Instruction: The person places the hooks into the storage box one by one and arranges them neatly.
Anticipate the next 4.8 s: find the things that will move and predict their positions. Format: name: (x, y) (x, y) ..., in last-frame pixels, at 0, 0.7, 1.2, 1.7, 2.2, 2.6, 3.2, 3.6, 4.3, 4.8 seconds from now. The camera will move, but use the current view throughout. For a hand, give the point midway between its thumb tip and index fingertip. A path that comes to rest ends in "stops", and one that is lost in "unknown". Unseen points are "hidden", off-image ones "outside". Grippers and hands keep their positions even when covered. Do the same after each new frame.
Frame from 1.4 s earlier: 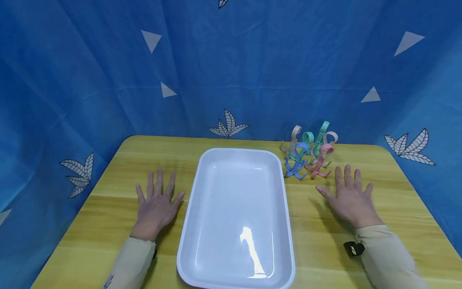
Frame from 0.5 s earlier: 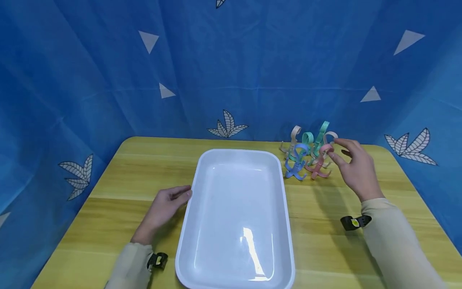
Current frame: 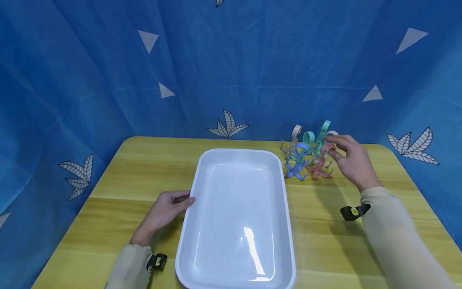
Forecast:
pink plastic hook: (320, 161) (321, 167) (326, 167) (319, 162) (297, 159) (270, 158) (237, 163) (231, 165) (228, 167) (228, 167)
right hand: (327, 145) (328, 150) (332, 148) (323, 143) (301, 139) (271, 138) (234, 148) (228, 150) (230, 151) (255, 146)

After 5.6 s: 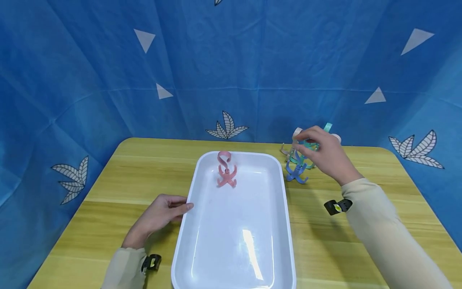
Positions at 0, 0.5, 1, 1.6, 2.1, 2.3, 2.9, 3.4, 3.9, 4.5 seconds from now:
blue plastic hook: (297, 169) (297, 169) (298, 166) (297, 167) (298, 167) (298, 167) (301, 163) (300, 159) (291, 156) (276, 157)
right hand: (294, 144) (301, 147) (303, 150) (302, 150) (303, 150) (303, 150) (307, 145) (307, 141) (296, 137) (279, 139)

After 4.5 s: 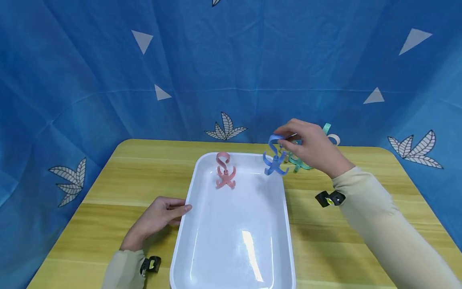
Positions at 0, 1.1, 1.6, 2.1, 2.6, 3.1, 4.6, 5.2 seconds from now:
blue plastic hook: (275, 157) (254, 171) stops
beige plastic hook: (334, 140) (334, 140) (334, 140) (334, 140) (334, 140) (334, 140) (322, 155) (322, 155)
right hand: (278, 140) (255, 157) (259, 156) (267, 153) (281, 153) (302, 149) (331, 135) (334, 137)

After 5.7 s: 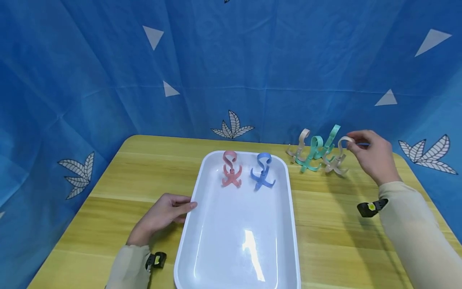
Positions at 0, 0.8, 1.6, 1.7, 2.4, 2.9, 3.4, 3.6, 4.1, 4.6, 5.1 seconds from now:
beige plastic hook: (339, 158) (338, 159) (318, 163) (316, 163) (289, 176) (272, 181) (254, 188) (247, 190) (234, 195) (231, 196) (230, 196)
right hand: (347, 138) (348, 140) (326, 143) (323, 145) (294, 158) (275, 166) (253, 172) (246, 175) (231, 183) (227, 183) (231, 181)

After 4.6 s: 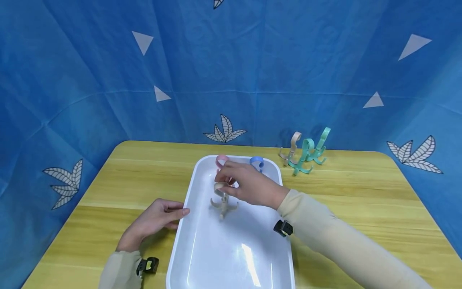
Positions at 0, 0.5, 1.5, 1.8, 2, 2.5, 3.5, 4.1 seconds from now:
right hand: (220, 188) (223, 186) (271, 162) (285, 153) (291, 150) (300, 143) (310, 139) (313, 140)

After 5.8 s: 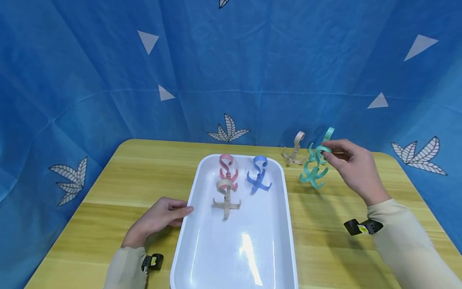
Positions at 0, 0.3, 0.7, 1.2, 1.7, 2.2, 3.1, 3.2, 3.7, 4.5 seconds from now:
green plastic hook: (315, 169) (314, 168) (309, 172) (297, 178) (279, 189) (263, 196) (260, 205) stops
right hand: (322, 149) (320, 148) (315, 152) (303, 158) (281, 170) (266, 181) (264, 189) (265, 188) (267, 187) (277, 175)

